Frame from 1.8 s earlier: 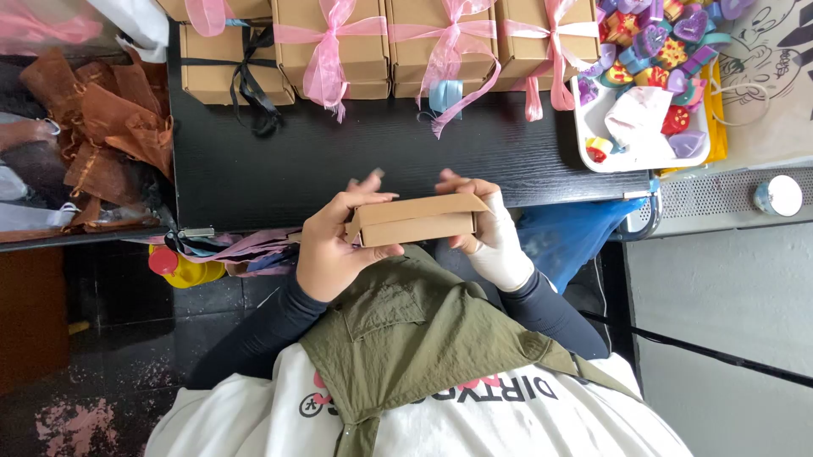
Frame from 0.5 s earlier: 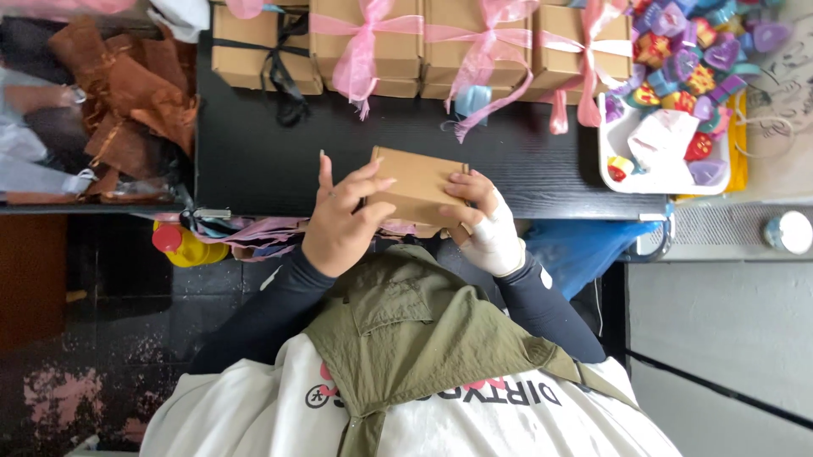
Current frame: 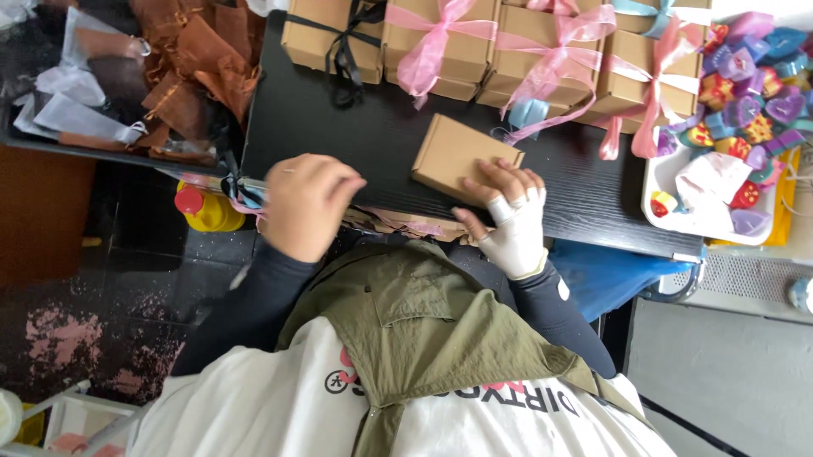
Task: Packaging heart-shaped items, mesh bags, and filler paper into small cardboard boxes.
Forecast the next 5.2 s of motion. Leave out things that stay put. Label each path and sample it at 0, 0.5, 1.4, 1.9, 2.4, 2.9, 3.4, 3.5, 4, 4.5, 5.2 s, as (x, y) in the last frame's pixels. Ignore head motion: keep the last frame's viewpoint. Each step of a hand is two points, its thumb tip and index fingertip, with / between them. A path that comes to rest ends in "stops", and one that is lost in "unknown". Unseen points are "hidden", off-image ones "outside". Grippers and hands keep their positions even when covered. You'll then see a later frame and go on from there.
black ribbon: hidden (230, 177) (229, 188) (443, 250) (476, 239) (463, 208) (465, 198) (464, 213) (433, 211) (461, 236) (454, 229)
left hand: (361, 184)/(349, 179) (245, 194)/(226, 191) (241, 245)/(230, 240) (440, 259)/(435, 249) (420, 210)/(432, 195) (359, 188)/(377, 166) (373, 190)/(374, 177) (384, 200)/(388, 188) (397, 205)/(405, 204) (444, 263)/(467, 211) (423, 227)/(387, 243)
right hand: (458, 213)/(469, 182) (471, 190)/(480, 182) (472, 197)/(483, 183) (439, 273)/(415, 230) (538, 261)/(543, 255) (666, 230)/(684, 239) (577, 278)/(608, 207) (556, 269)/(581, 195) (462, 220)/(457, 204) (463, 231)/(459, 210) (486, 213)/(489, 206)

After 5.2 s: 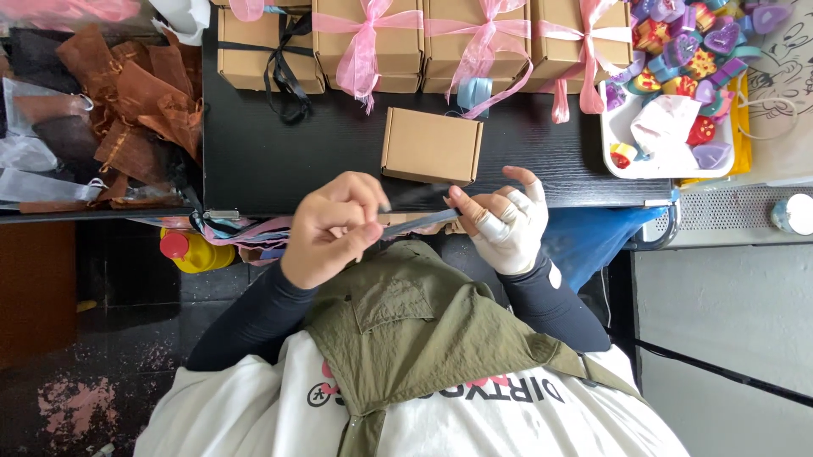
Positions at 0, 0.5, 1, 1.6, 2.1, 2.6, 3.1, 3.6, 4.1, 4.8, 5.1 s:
small cardboard box: (432, 146) (432, 146) (429, 149) (394, 213) (388, 197) (394, 187) (388, 184) (403, 182) (397, 183) (394, 186) (404, 183)
black ribbon: (417, 223) (381, 224) (372, 201) (412, 201) (445, 201) (457, 193) (437, 192) (422, 185) (473, 173) (491, 176) (490, 191)
left hand: (380, 229)/(352, 251) (331, 223)/(329, 245) (348, 194)/(386, 196) (368, 209)/(389, 212) (368, 184)/(379, 193) (385, 174)/(339, 207) (368, 160)/(377, 147) (434, 247)/(428, 120) (412, 244)/(433, 140) (405, 246)/(435, 182) (413, 246)/(439, 177)
right hand: (449, 200)/(448, 194) (454, 198)/(470, 120) (443, 205)/(475, 129) (499, 201)/(412, 182) (466, 184)/(467, 208) (494, 183)/(510, 210) (458, 185)/(478, 149) (423, 183)/(410, 180) (497, 152)/(479, 162) (562, 156)/(559, 138) (581, 200)/(588, 129)

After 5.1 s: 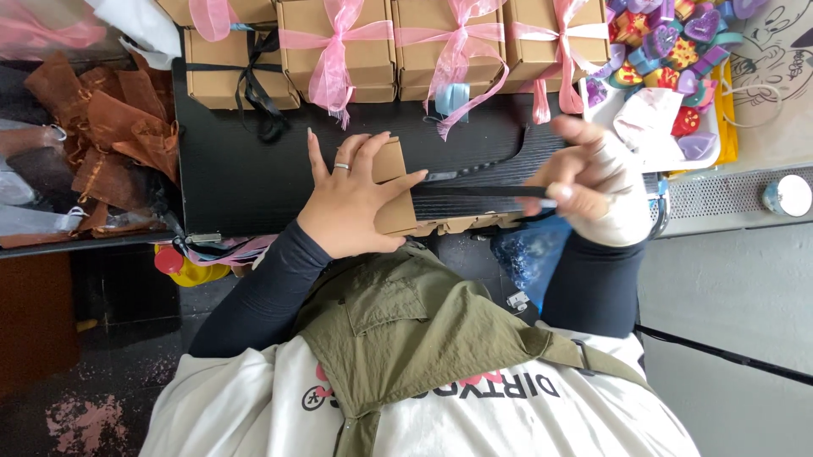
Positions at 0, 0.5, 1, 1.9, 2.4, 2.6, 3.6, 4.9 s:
small cardboard box: (387, 187) (404, 183) (406, 184) (421, 189) (427, 183) (426, 187) (447, 209) (415, 201)
black ribbon: (470, 190) (404, 201) (394, 218) (398, 202) (414, 188) (415, 194) (457, 214) (412, 220)
left hand: (400, 249)/(421, 179) (430, 198)/(443, 169) (414, 183)/(431, 152) (398, 169)/(405, 126) (401, 182)/(406, 146) (399, 184)/(401, 146) (382, 228)/(382, 224) (391, 212)/(378, 178)
right hand: (557, 194)/(558, 123) (334, 319)/(306, 320) (432, 149)/(438, 146) (426, 159)/(430, 138) (443, 205)/(464, 207) (452, 213)/(462, 221) (501, 218)/(511, 246) (458, 221)/(467, 222)

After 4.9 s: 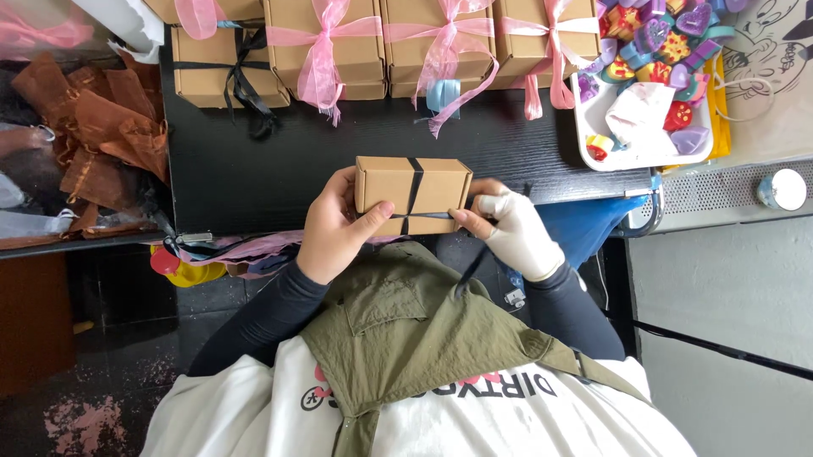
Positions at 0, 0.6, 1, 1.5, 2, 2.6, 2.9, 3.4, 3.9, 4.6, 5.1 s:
small cardboard box: (412, 196) (404, 182) (404, 180) (408, 183) (408, 181) (406, 179) (414, 185) (411, 184) stops
black ribbon: (409, 215) (399, 186) (421, 185) (416, 187) (402, 181) (406, 180) (416, 171) (414, 180) (411, 164) (416, 179) (418, 177)
left hand: (388, 207)/(375, 173) (386, 180)/(350, 134) (432, 229)/(426, 202) (404, 207)/(392, 178) (376, 176)/(372, 170) (407, 189)/(393, 181) (412, 190)/(395, 185) (412, 181)/(400, 182) stops
right hand: (456, 216)/(465, 217) (442, 164)/(439, 180) (452, 152)/(439, 177) (456, 155)/(444, 182) (456, 154)/(447, 183) (441, 169)/(439, 189) (456, 123)/(462, 118) (415, 202)/(419, 193) (417, 189)/(425, 185) (454, 230)/(457, 211) (498, 307)/(492, 274)

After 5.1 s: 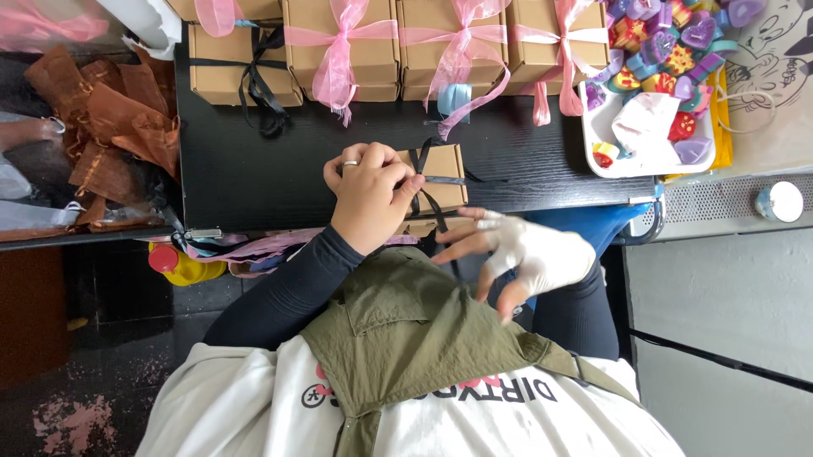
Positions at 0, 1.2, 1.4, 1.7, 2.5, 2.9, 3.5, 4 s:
black ribbon: (422, 180) (409, 184) (411, 190) (411, 187) (408, 186) (408, 189) (412, 182) (414, 190)
left hand: (422, 182)/(408, 182) (382, 204)/(365, 207) (370, 199)/(351, 209) (369, 202)/(354, 209) (360, 212)/(375, 227) (409, 207)/(403, 196) (412, 186)/(409, 177) (407, 186)/(394, 178)
right hand: (499, 312)/(494, 279) (436, 185)/(449, 170) (445, 182)/(447, 168) (453, 198)/(423, 181) (445, 195)/(416, 181) (443, 198)/(412, 183) (445, 197)/(424, 185) (456, 181)/(471, 189)

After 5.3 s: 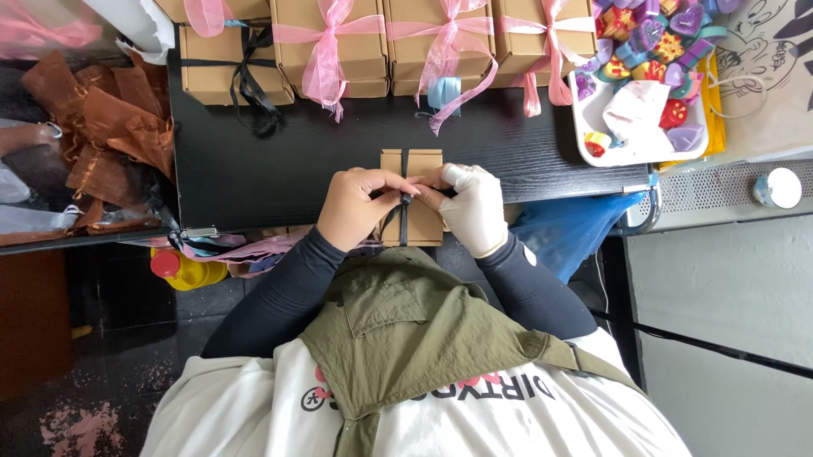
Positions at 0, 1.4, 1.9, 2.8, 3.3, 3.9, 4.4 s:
small cardboard box: (412, 197) (425, 192) (392, 187) (211, 35) stops
black ribbon: (406, 196) (419, 191) (384, 194) (203, 29) (213, 31) stops
left hand: (402, 191)/(410, 186) (394, 241)/(380, 165) (411, 239)/(359, 160) (278, 77)/(144, 30) (312, 172)/(255, 139) (324, 163)/(285, 129) (326, 161)/(289, 128)
right hand: (415, 190)/(426, 182) (454, 182)/(461, 181) (464, 175)/(458, 154) (479, 166)/(470, 168) (461, 223)/(467, 216) (432, 210)/(441, 202) (439, 209)/(494, 197)

